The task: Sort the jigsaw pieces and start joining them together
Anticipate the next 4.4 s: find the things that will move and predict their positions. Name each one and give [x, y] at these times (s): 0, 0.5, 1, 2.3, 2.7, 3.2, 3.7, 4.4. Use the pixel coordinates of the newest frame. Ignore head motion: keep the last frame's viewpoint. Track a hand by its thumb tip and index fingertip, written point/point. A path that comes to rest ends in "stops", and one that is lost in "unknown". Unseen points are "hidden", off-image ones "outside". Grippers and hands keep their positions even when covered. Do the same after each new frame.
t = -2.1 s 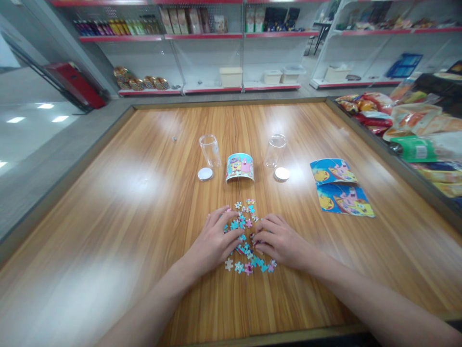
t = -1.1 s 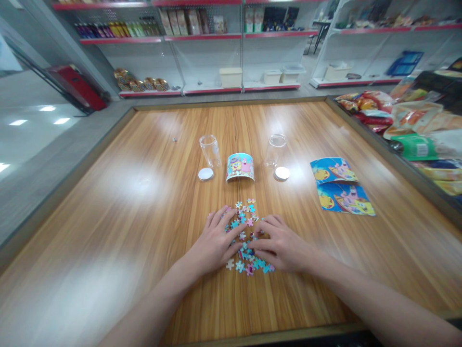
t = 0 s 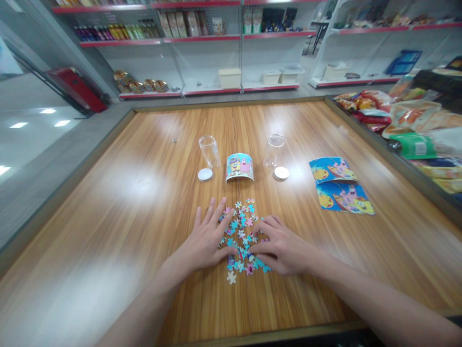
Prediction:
left hand: [237, 249]/[235, 211] [232, 244]/[233, 212] [232, 244]/[231, 211] [229, 243]/[233, 212] [228, 241]/[234, 213] [232, 247]/[237, 217] [231, 246]/[238, 217] [235, 246]/[240, 217]
right hand: [259, 256]/[250, 255] [253, 276]/[238, 258] [252, 313]/[238, 297] [246, 282]/[250, 277] [255, 242]/[260, 245] [258, 228]/[255, 225] [251, 274]/[241, 258] [253, 262]/[246, 256]

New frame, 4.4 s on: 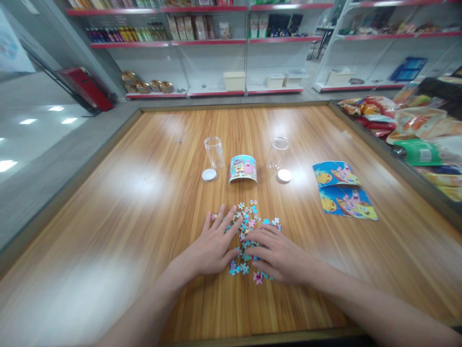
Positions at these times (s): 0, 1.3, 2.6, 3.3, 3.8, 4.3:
left hand: [237, 247]/[243, 217] [255, 258]/[249, 219] [239, 236]/[234, 210] [244, 245]/[244, 218] [246, 249]/[251, 223] [246, 249]/[250, 229]
right hand: [255, 263]/[247, 256] [252, 249]/[249, 220] [251, 248]/[245, 222] [250, 249]/[247, 220] [253, 243]/[248, 220] [258, 232]/[257, 230]

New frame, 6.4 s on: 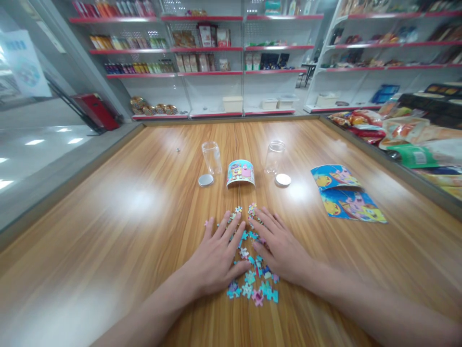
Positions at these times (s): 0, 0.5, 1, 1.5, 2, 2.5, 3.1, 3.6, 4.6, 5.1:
left hand: [251, 265]/[247, 226] [247, 256]/[245, 222] [252, 250]/[244, 217] [248, 254]/[241, 215] [246, 258]/[244, 220] [244, 246]/[240, 216] [245, 247]/[243, 220] [238, 244]/[244, 219] [243, 246]/[242, 217] [225, 234]/[228, 213]
right hand: [258, 243]/[248, 220] [257, 241]/[251, 218] [255, 240]/[252, 216] [262, 244]/[245, 243] [264, 253]/[245, 248] [255, 255]/[243, 244] [256, 248]/[246, 242] [261, 245]/[252, 239] [252, 258]/[244, 229] [253, 260]/[243, 236]

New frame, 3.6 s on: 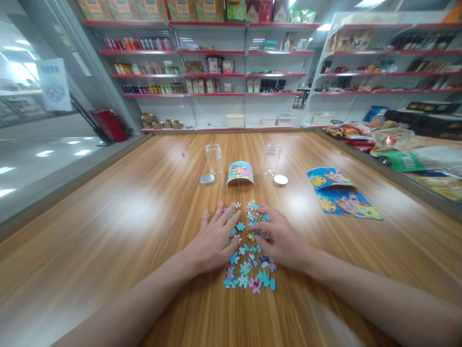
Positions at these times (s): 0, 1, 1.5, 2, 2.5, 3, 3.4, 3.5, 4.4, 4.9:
left hand: [236, 237]/[242, 214] [241, 237]/[241, 211] [224, 228]/[227, 210] [238, 236]/[242, 235] [238, 236]/[238, 233] [237, 235]/[246, 228] [238, 237]/[243, 233] [237, 238]/[242, 234] [239, 230]/[236, 209] [243, 233]/[235, 210]
right hand: [258, 237]/[250, 232] [249, 249]/[243, 221] [251, 252]/[242, 229] [254, 246]/[247, 231] [254, 248]/[244, 231] [254, 247]/[246, 230] [254, 246]/[247, 229] [254, 245]/[248, 227] [250, 243]/[249, 218] [251, 243]/[250, 218]

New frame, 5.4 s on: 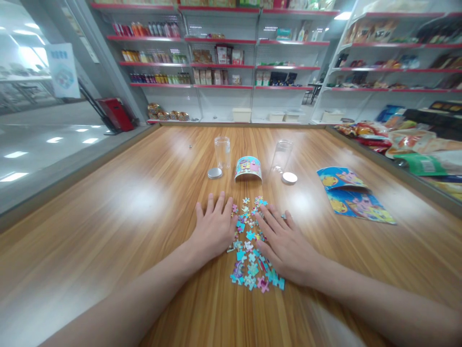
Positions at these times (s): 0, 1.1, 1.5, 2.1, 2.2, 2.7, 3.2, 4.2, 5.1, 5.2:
pile of colorful jigsaw pieces: [250, 247] [254, 248] [255, 250] [257, 249] [258, 249] [258, 249] [260, 249] [259, 252] [258, 255] [258, 255]
left hand: [235, 216]/[232, 201] [255, 237]/[251, 209] [258, 239]/[253, 209] [259, 243]/[253, 210] unknown
right hand: [258, 241]/[254, 217] [256, 245]/[253, 217] [260, 235]/[257, 209] [264, 226]/[261, 205] [264, 223]/[260, 203] [262, 232]/[256, 208] [267, 224]/[257, 207] [263, 279]/[256, 214] [255, 260]/[255, 214] [255, 259]/[254, 214]

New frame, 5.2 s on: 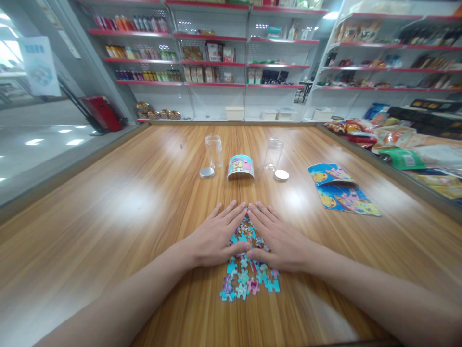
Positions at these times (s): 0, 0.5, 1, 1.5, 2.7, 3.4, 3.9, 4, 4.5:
small whitish jigsaw piece: hidden hidden [255, 208] [254, 213] [247, 206] stops
left hand: [249, 247]/[251, 210] [225, 211]/[233, 204] [218, 207]/[227, 209] [219, 213]/[230, 219] [213, 214]/[224, 217] [236, 223]/[249, 215] [223, 223]/[246, 221] [223, 221]/[243, 218] [221, 215]/[228, 217]
right hand: [247, 256]/[246, 212] [271, 209]/[267, 211] [266, 213]/[260, 210] [259, 223]/[253, 216] [257, 218]/[248, 210] [262, 216]/[250, 205] [259, 217]/[248, 210] [259, 217]/[248, 210] [275, 207]/[268, 211]

